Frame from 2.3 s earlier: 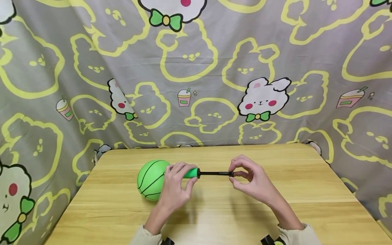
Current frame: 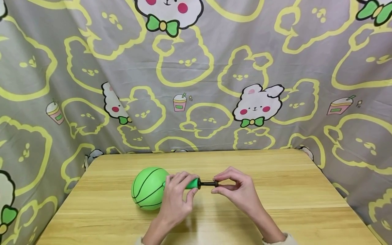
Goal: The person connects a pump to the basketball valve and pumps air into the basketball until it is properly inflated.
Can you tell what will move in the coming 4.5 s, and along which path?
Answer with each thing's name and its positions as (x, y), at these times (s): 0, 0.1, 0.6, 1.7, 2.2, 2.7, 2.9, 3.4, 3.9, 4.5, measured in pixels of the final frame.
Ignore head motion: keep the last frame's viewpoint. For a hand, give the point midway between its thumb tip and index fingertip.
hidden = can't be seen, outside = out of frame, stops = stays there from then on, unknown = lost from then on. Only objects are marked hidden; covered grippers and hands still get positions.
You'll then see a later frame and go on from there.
right hand: (215, 187) (214, 188) (208, 190) (221, 186) (230, 184) (233, 183) (230, 184) (225, 184) (221, 187) (214, 188)

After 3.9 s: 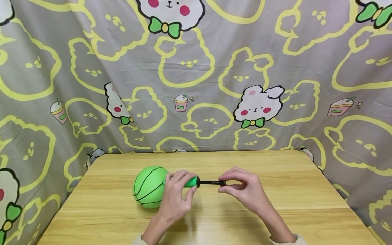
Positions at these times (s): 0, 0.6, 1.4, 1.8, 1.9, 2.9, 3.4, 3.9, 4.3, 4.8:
left hand: (198, 183) (200, 186) (205, 189) (203, 188) (202, 187) (196, 182) (195, 182) (196, 183) stops
right hand: (221, 187) (215, 188) (209, 192) (214, 192) (216, 191) (234, 185) (232, 183) (227, 183) (224, 184) (218, 185)

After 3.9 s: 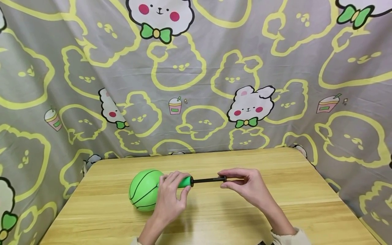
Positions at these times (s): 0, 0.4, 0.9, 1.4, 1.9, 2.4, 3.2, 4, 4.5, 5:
green hand pump with black plunger: (186, 182) (186, 183) (188, 184) (190, 185) (192, 187) (190, 185) (185, 181) (185, 181) (186, 182) (188, 184)
left hand: (191, 183) (192, 184) (193, 185) (196, 187) (199, 189) (197, 187) (190, 182) (190, 182) (191, 184) (194, 186)
right hand: (221, 181) (218, 182) (212, 184) (207, 186) (204, 189) (209, 188) (225, 181) (226, 181) (222, 181) (217, 184)

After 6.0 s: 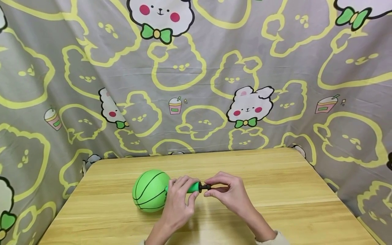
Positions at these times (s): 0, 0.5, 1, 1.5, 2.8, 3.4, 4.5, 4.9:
left hand: (200, 189) (200, 189) (196, 186) (193, 184) (193, 185) (195, 187) (200, 190) (195, 185)
right hand: (205, 190) (210, 191) (219, 187) (230, 182) (219, 184) (212, 187) (209, 191) (217, 186)

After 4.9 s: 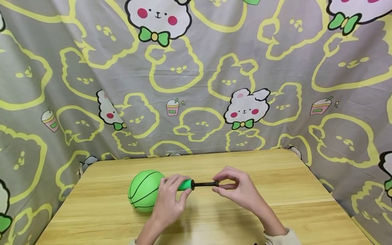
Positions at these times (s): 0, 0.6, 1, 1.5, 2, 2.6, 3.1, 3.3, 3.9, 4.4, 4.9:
right hand: (214, 187) (225, 182) (222, 183) (214, 185) (207, 187) (199, 190) (204, 191) (208, 188) (221, 179) (220, 183) (213, 184)

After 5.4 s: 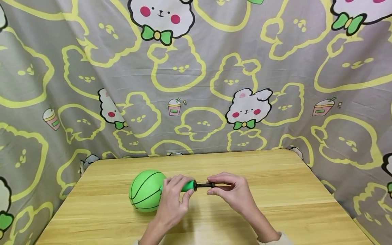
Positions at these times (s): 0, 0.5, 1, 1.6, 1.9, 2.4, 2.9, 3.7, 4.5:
green hand pump with black plunger: (188, 186) (191, 188) (193, 190) (192, 188) (191, 187) (189, 184) (189, 184) (191, 187) (195, 191)
left hand: (195, 187) (199, 190) (201, 191) (199, 190) (199, 189) (194, 186) (193, 185) (197, 188) (202, 192)
right hand: (208, 187) (204, 190) (205, 192) (204, 191) (208, 191) (224, 186) (231, 184) (220, 187) (210, 192)

